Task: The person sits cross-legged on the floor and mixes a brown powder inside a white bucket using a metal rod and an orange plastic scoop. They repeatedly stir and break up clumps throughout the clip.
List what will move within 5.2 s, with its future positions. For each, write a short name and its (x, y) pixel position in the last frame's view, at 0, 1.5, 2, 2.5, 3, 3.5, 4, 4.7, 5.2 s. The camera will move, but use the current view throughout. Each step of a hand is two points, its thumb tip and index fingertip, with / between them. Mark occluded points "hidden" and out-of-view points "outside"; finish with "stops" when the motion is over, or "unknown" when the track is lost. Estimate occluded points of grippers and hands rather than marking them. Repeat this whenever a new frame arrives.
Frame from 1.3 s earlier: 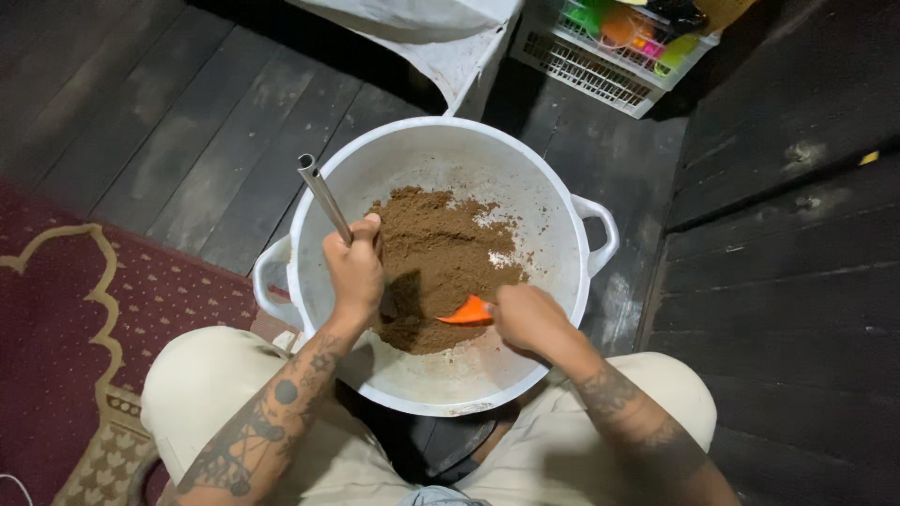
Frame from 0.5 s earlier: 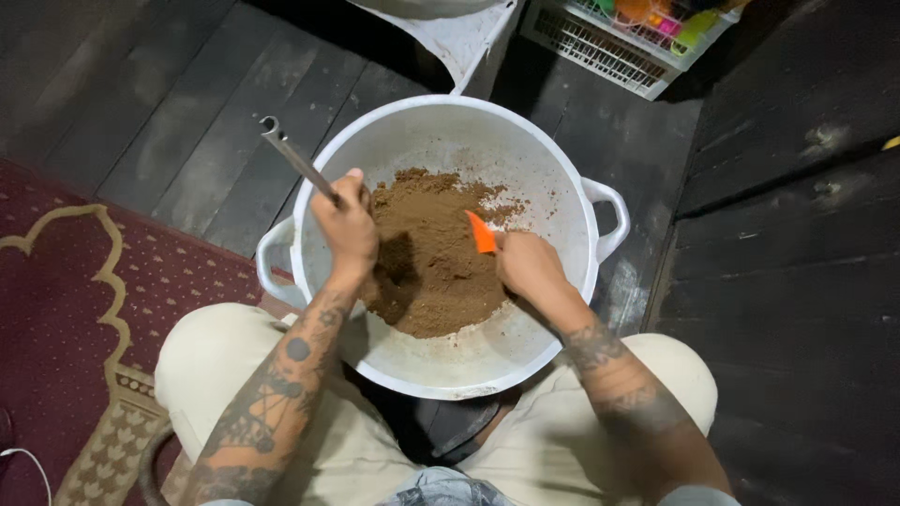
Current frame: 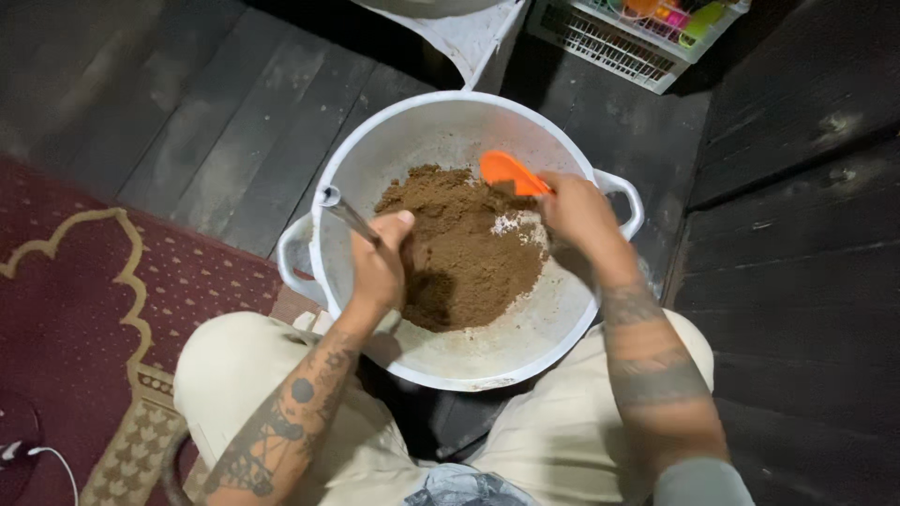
long-handled metal spatula: (360, 228) (327, 214) (383, 202) (285, 201) (305, 241) (354, 191) (330, 185) (410, 101) (390, 178)
orange plastic scoop: (515, 174) (540, 226) (501, 277) (520, 189) (525, 230) (504, 267) (498, 246) (544, 139) (503, 175)
left hand: (407, 213)/(398, 256) (376, 180)/(385, 233) (414, 191)/(419, 232) (339, 174)/(345, 226) (355, 202)/(369, 253) (392, 180)/(394, 226) (372, 167)/(373, 192) (447, 55)/(410, 130) (420, 165)/(426, 216)
right hand: (541, 203)/(531, 184) (571, 263)/(573, 256) (515, 286)/(521, 289) (547, 219)/(540, 207) (555, 254)/(548, 237) (520, 279)/(529, 282) (507, 259)/(498, 248) (592, 163)/(571, 134) (525, 199)/(526, 190)

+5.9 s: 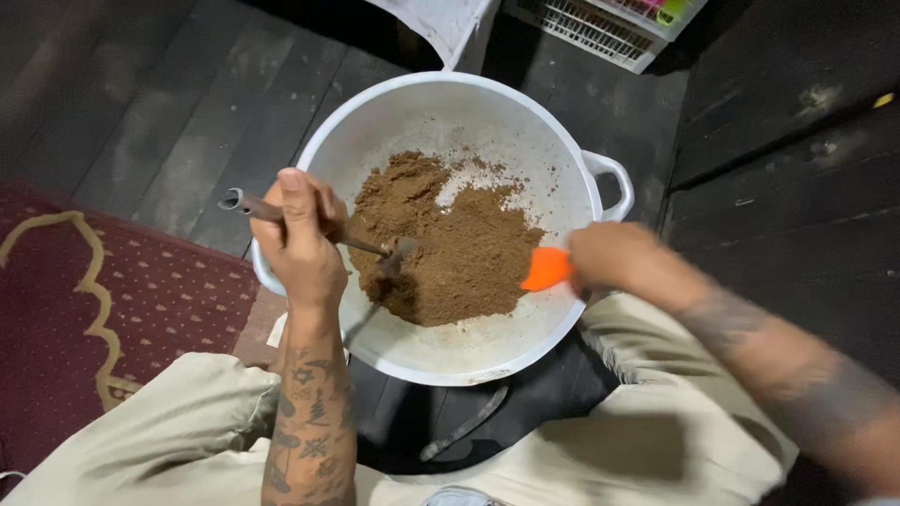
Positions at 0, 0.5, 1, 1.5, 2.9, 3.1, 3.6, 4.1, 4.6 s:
long-handled metal spatula: (330, 233) (297, 233) (296, 169) (252, 150) (380, 96) (411, 113) (431, 152) (417, 100) (274, 172)
orange plastic scoop: (548, 268) (503, 190) (550, 223) (513, 201) (527, 282) (483, 271) (555, 271) (520, 267) (553, 199)
left hand: (279, 169)/(331, 213) (225, 180)/(292, 240) (300, 105)/(306, 184) (307, 113)/(322, 179) (418, 89)/(401, 94) (447, 118)/(443, 144) (455, 60)/(427, 86) (459, 100)/(439, 130) (338, 146)/(345, 211)
right hand: (577, 275)/(588, 269) (511, 195)/(504, 190) (593, 230)/(591, 230) (538, 208)/(518, 199) (567, 296)/(560, 288) (496, 268)/(515, 287) (583, 285)/(589, 293) (538, 268)/(547, 285) (579, 194)/(588, 199)

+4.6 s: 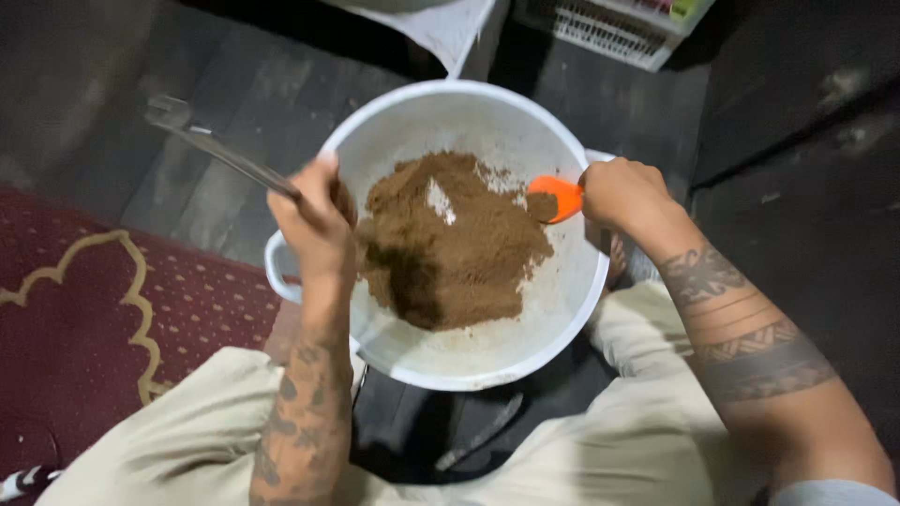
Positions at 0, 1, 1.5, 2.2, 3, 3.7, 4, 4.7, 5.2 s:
long-handled metal spatula: (274, 181) (395, 125) (318, 122) (321, 163) (356, 200) (330, 192) (311, 194) (311, 191) (293, 163)
orange plastic scoop: (558, 198) (527, 207) (520, 217) (496, 246) (497, 260) (513, 270) (486, 262) (486, 235) (567, 230)
left hand: (333, 155)/(342, 215) (410, 113)/(413, 160) (372, 105)/(376, 156) (368, 143)/(371, 195) (392, 183)/(396, 223) (369, 174)/(377, 209) (358, 171)/(366, 213) (348, 172)/(359, 202) (331, 145)/(337, 199)
right hand: (584, 193)/(594, 197) (549, 207)/(548, 200) (549, 224)/(540, 217) (511, 254)/(500, 250) (516, 266)/(518, 265) (535, 270)/(535, 270) (508, 265)/(493, 260) (499, 242)/(492, 232) (588, 236)/(607, 232)

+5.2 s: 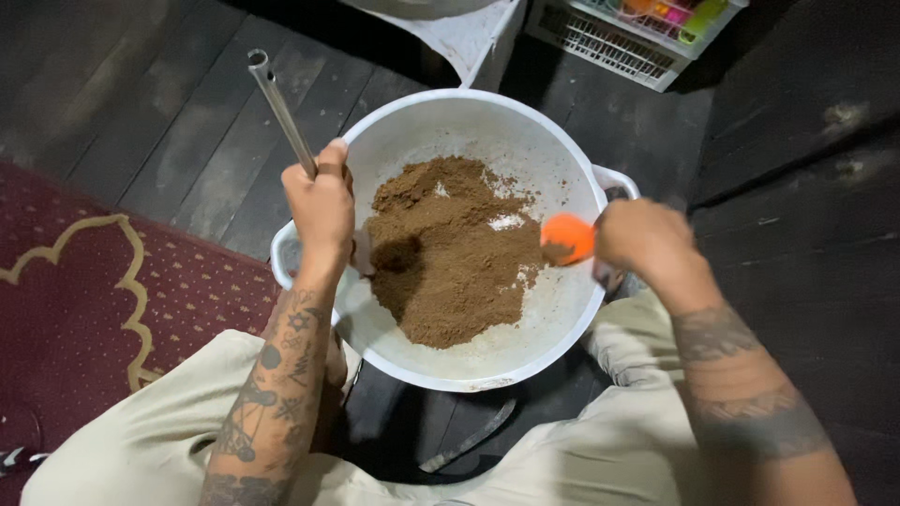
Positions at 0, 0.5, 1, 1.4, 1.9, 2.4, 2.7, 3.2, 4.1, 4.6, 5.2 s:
long-handled metal spatula: (304, 157) (298, 182) (320, 196) (225, 189) (361, 117) (281, 83) (461, 98) (342, 143) (350, 228) (317, 236) (361, 231)
orange plastic scoop: (570, 239) (483, 255) (488, 181) (487, 249) (526, 163) (456, 253) (562, 195) (442, 212) (504, 245) (509, 244) (518, 235)
left hand: (343, 142)/(346, 196) (351, 158)/(353, 212) (356, 181)/(365, 214) (281, 139)/(307, 201) (407, 106)/(397, 145) (361, 74)/(337, 128) (502, 103)/(465, 126) (411, 152)/(380, 195) (362, 187)/(364, 240) (352, 204)/(360, 251) (391, 202)/(398, 247)
right hand: (590, 246)/(608, 243) (498, 258)/(489, 251) (517, 206)/(506, 187) (519, 245)/(524, 243) (570, 179)/(544, 158) (491, 234)/(469, 247) (604, 213)/(584, 195) (481, 214)/(480, 218) (536, 259)/(524, 244) (530, 259)/(533, 257) (535, 250)/(545, 253)

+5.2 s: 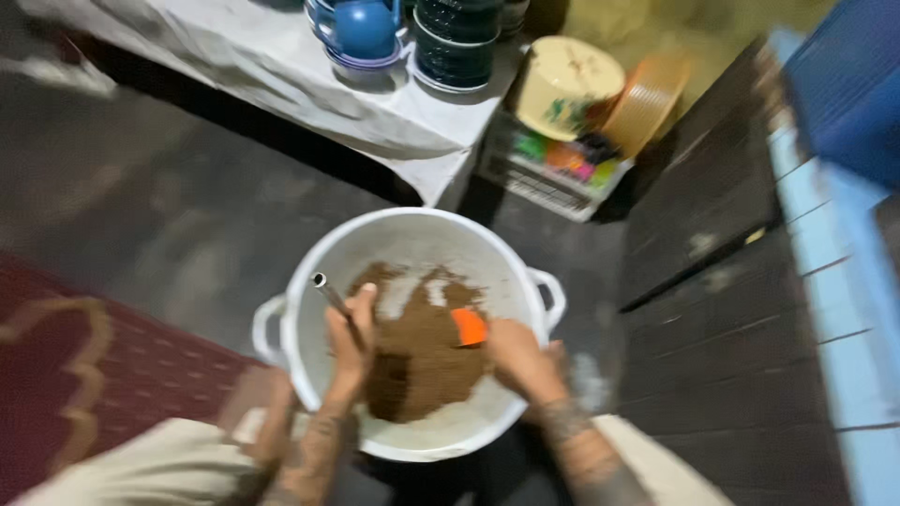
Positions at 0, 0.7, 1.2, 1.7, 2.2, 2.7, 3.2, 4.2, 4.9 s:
long-handled metal spatula: (342, 309) (305, 297) (266, 305) (340, 294) (382, 223) (389, 234) (341, 209) (338, 262) (322, 241)
orange plastic scoop: (470, 327) (464, 347) (481, 320) (441, 355) (479, 305) (452, 325) (491, 290) (470, 361) (501, 327)
left hand: (369, 288)/(370, 325) (336, 283)/(339, 314) (317, 271)/(326, 326) (363, 283)/(367, 325) (405, 217)/(407, 255) (405, 231)/(399, 262) (370, 200)/(360, 240) (362, 260)/(358, 294) (347, 238)/(343, 273)
right hand: (483, 340)/(491, 345) (478, 356)/(484, 356) (510, 344)/(512, 344) (440, 358)/(440, 358) (496, 319)/(501, 315) (474, 323)/(470, 326) (516, 302)/(516, 303) (486, 362)/(493, 359) (523, 328)/(536, 327)

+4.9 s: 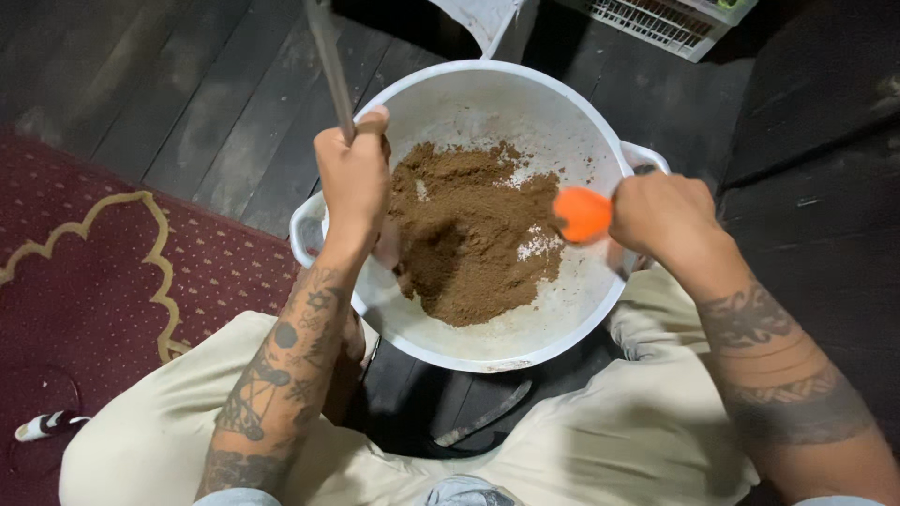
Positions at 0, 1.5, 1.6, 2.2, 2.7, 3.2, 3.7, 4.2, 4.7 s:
long-handled metal spatula: (345, 119) (350, 141) (332, 141) (358, 140) (293, 122) (379, 151) (309, 157) (366, 186) (317, 136)
orange plastic scoop: (585, 215) (513, 211) (528, 198) (480, 280) (556, 212) (518, 221) (581, 212) (504, 240) (564, 258)
left hand: (379, 112)/(379, 163) (386, 119)/(394, 174) (381, 114)/(385, 179) (384, 123)/(393, 179) (325, 85)/(347, 153) (405, 128)/(417, 176) (351, 127)/(364, 192) (393, 152)/(408, 206) (354, 118)/(366, 176)
right hand: (617, 216)/(633, 213) (535, 227)/(526, 217) (558, 214)/(563, 216) (499, 281)/(515, 286) (588, 219)/(596, 228) (527, 228)/(526, 228) (622, 228)/(627, 233) (524, 249)/(532, 248) (608, 254)/(619, 253)

